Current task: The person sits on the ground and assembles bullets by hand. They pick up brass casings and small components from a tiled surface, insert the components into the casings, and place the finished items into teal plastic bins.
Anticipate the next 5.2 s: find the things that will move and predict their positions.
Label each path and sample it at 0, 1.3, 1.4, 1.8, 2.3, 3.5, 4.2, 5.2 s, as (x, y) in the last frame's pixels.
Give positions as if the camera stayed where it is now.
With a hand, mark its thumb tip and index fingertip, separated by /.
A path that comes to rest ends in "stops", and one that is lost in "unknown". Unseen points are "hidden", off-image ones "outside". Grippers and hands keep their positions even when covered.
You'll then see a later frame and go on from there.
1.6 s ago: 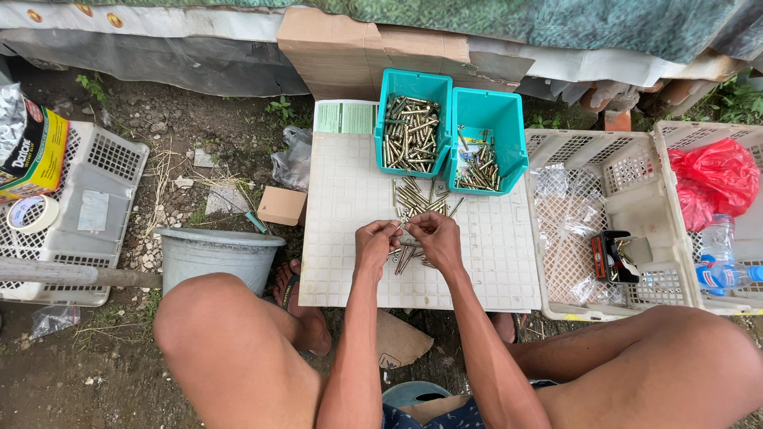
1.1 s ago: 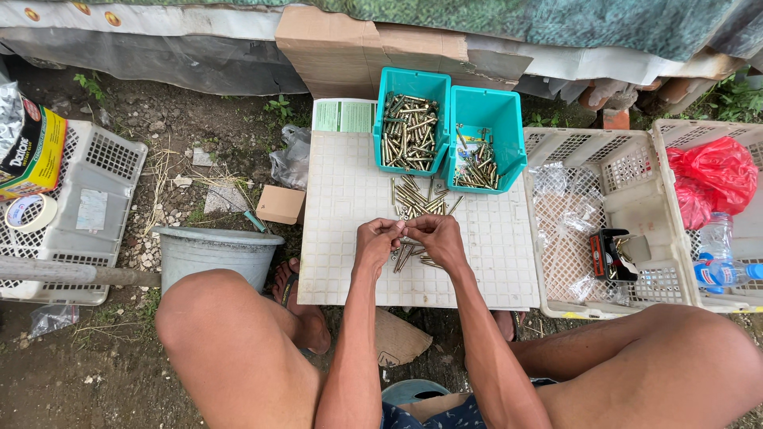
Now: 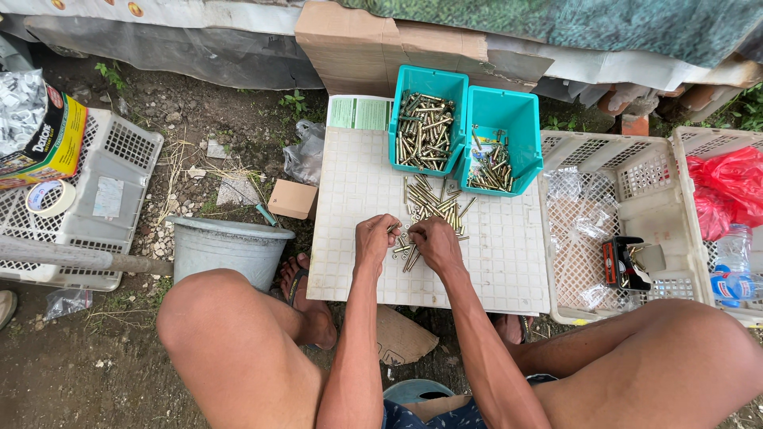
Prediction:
brass anchor bolt: (393, 228) (408, 226) (408, 226) (408, 229) (408, 229) (413, 216) (413, 215) (410, 224)
left hand: (396, 221)/(400, 224) (405, 227)/(409, 237) (404, 228)/(409, 237) (403, 229)/(409, 238) (403, 230)/(409, 237) (401, 205)/(412, 219) (402, 206)/(413, 218) (395, 209)/(401, 222)
right hand: (413, 237)/(409, 233) (411, 233)/(411, 223) (411, 233)/(411, 224) (413, 229)/(416, 231) (408, 236)/(406, 225) (423, 213)/(420, 219) (421, 216)/(419, 218) (422, 225)/(419, 226)

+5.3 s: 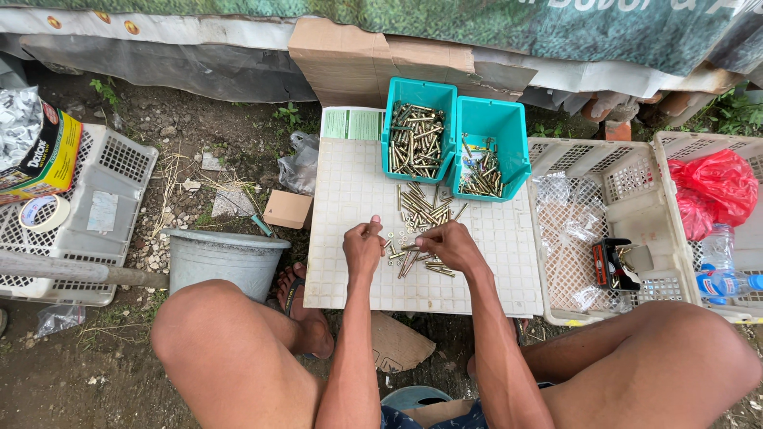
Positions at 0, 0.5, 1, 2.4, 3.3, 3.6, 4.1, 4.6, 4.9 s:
thin brass bolt: hidden hidden hidden hidden hidden hidden hidden (408, 225) (383, 217)
left hand: (378, 220)/(384, 231) (397, 224)/(400, 231) (366, 227)/(373, 236) (379, 234)/(379, 228) (381, 230)/(377, 229) (392, 238)/(387, 232) (399, 230)/(403, 233) (403, 218)/(410, 219) (395, 219)/(396, 217)
right hand: (419, 244)/(417, 245) (416, 227)/(413, 244) (470, 175)/(451, 189) (427, 234)/(425, 235) (453, 225)/(451, 222) (445, 228)/(445, 227) (439, 222)/(439, 220) (419, 228)/(416, 222) (442, 233)/(435, 231)

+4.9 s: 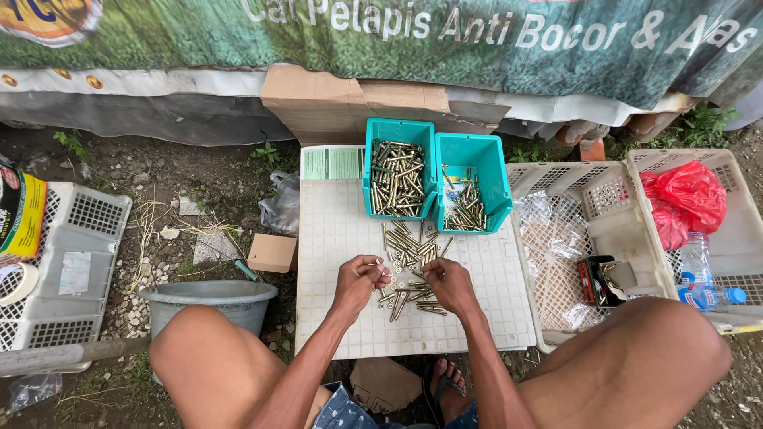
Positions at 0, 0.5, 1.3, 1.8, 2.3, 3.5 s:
thin brass bolt: (371, 263) (379, 268) (369, 264) (377, 260) (379, 263) (376, 283)
brass sleeve casing: hidden hidden (421, 259) (396, 263) (386, 276) hidden
left hand: (383, 266)/(383, 262) (391, 273)/(388, 267) (375, 262)/(373, 259) (369, 257)/(367, 253) (389, 269)/(386, 263) (388, 278)/(389, 274)
right hand: (431, 276)/(424, 272) (423, 290)/(418, 282) (423, 261)/(422, 260) (407, 266)/(406, 264) (383, 286)/(391, 281) (403, 286)/(406, 283)

